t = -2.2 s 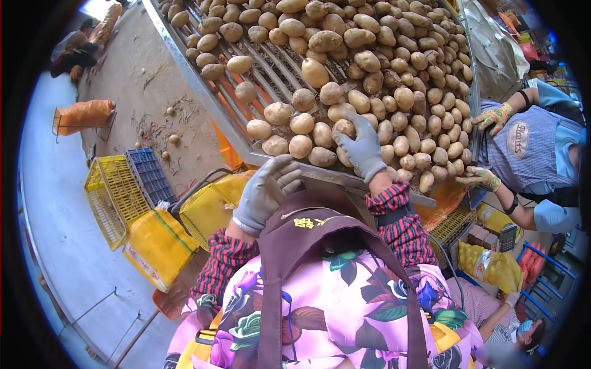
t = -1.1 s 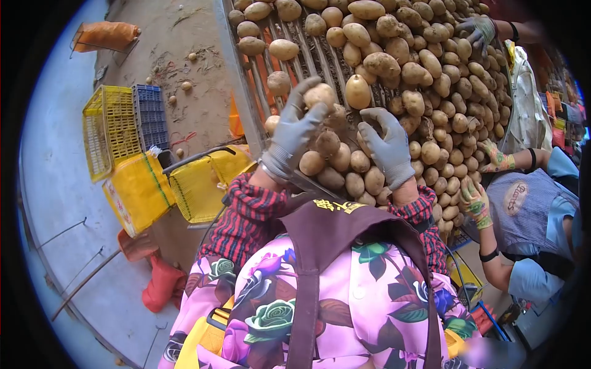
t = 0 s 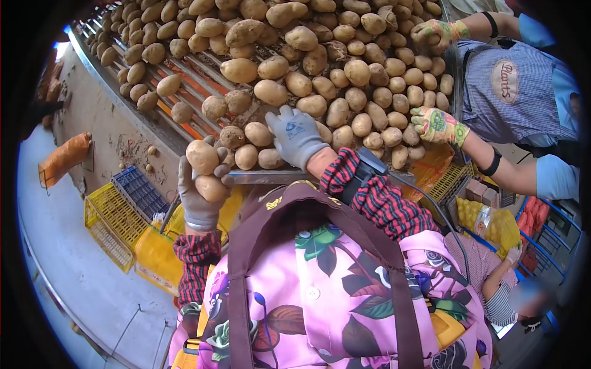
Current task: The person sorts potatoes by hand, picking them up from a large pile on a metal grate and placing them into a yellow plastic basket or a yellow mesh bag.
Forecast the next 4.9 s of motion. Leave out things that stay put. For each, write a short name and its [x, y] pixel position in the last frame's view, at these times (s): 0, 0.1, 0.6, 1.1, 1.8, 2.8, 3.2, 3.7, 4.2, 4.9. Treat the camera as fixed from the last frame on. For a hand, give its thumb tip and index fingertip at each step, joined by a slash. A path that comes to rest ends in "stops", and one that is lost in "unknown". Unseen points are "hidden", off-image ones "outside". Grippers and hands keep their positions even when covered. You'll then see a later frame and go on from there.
large round potato: [202, 156] [216, 162] [237, 133] [245, 120] [243, 116] [237, 119] [257, 127] [275, 108] [250, 111] [242, 111]
smooth oval potato: [211, 188] [227, 191] [244, 163] [251, 149] [251, 144] [245, 147] [258, 157] [273, 127] [250, 137] [243, 135]
large oblong potato: hidden hidden hidden hidden hidden [306, 111] [289, 113] [306, 111] [280, 109] [272, 105]
left hand: [181, 158]/[210, 137] [194, 165]/[222, 145] [214, 122]/[252, 114] [223, 109]/[264, 98] [217, 108]/[257, 97] [212, 112]/[252, 97] [237, 105]/[277, 101] [255, 89]/[286, 94] [230, 100]/[281, 91] [221, 96]/[264, 86]
right hand: [275, 139]/[273, 117] [269, 135]/[269, 113] [348, 89]/[354, 72] [315, 108]/[308, 86] [307, 119]/[310, 97] [306, 121]/[308, 99] [285, 132]/[287, 92] [359, 87]/[368, 77] [347, 86]/[362, 67] [361, 35]/[337, 29]

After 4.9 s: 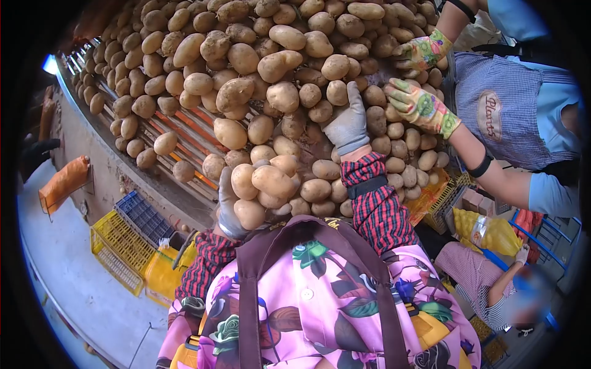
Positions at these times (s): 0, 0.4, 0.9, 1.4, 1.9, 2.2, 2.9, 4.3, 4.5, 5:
large round potato: [244, 181] [239, 170] [231, 166] [244, 197] [337, 268] [387, 303] hidden hidden hidden hidden
smooth oval potato: [249, 213] [245, 203] [238, 199] [248, 230] [325, 285] [375, 310] hidden hidden hidden hidden
large oblong potato: [272, 181] [267, 169] [259, 163] [274, 196] [352, 270] [388, 307] hidden hidden hidden hidden
handful of muddy potatoes: hidden [329, 98] [318, 93] [359, 190] [398, 275] [387, 299] hidden hidden hidden hidden
small oval potato: hidden hidden hidden hidden hidden hidden hidden [288, 222] [275, 212] [240, 219]
left hand: [222, 174]/[262, 161] [214, 161]/[260, 149] [207, 158]/[250, 146] [220, 184]/[267, 174] [329, 260]/[358, 257] [388, 306]/[382, 304] [381, 283]/[376, 282] [280, 200]/[292, 205] [273, 202]/[276, 195] [226, 208]/[230, 185]
right hand: [356, 85]/[331, 77] [349, 89]/[326, 81] [307, 87]/[322, 73] [375, 210]/[367, 160] [405, 287]/[409, 258] [388, 311]/[394, 297] [366, 302]/[366, 298] [337, 131]/[345, 106] [327, 161]/[331, 137] [307, 170]/[304, 154]

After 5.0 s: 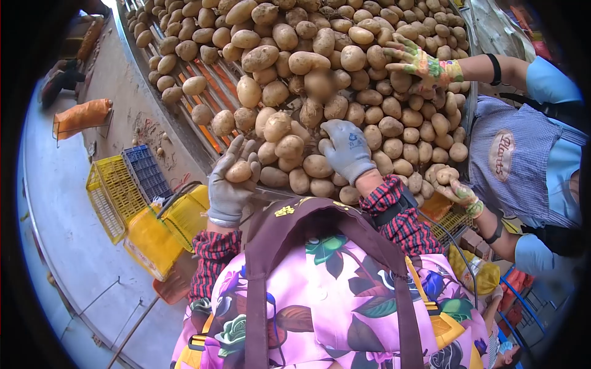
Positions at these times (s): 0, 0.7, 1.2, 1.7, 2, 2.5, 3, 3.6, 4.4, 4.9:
small oval potato: [239, 172] [245, 187] [242, 192] [218, 211] [228, 200] [236, 193] [227, 176] [235, 169] [237, 164] [217, 161]
small narrow potato: hidden [257, 161] [244, 167] [212, 189] [226, 177] [240, 168] [228, 152] [237, 145] [227, 144] [206, 147]
dry root twig: hidden hidden hidden [330, 148] [364, 222] hidden hidden hidden hidden hidden
rough muddy potato: hidden hidden hidden hidden hidden hidden hidden hidden [254, 141] [227, 139]
left hand: [230, 154]/[241, 136] [232, 160]/[262, 141] [225, 164]/[246, 148] [198, 189]/[214, 170] [210, 178]/[228, 160] [223, 164]/[247, 150] [215, 148]/[236, 136] [220, 139]/[244, 129] [211, 129]/[242, 112] [192, 137]/[218, 122]
right hand: [318, 145]/[320, 128] [306, 103]/[308, 88] [305, 102]/[311, 92] [349, 172]/[352, 171] [378, 245]/[378, 243] [345, 162]/[350, 145] [353, 136]/[352, 127] [300, 91]/[300, 80] [256, 83]/[258, 62] [251, 98]/[250, 78]

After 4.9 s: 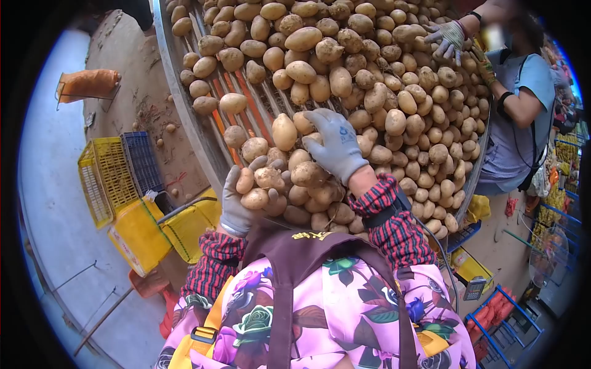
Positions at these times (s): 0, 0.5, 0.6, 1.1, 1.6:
small oval potato: [255, 198] [273, 201] [272, 201] [267, 191] [267, 182]
small narrow potato: [245, 181] [265, 178] [264, 179] [257, 170] [256, 160]
rough muddy potato: [269, 178] [290, 180] [292, 182] [285, 172] [283, 162]
round pale potato: [304, 122] [297, 155] [298, 155] [289, 145] [284, 135]
left hand: [230, 166]/[261, 157] [254, 151]/[290, 141] [254, 152]/[293, 141] [244, 142]/[289, 133] [242, 135]/[288, 131]
right hand: [300, 142]/[303, 121] [292, 167]/[295, 124] [317, 131]/[324, 93] [352, 124]/[359, 101] [377, 56]/[389, 55]

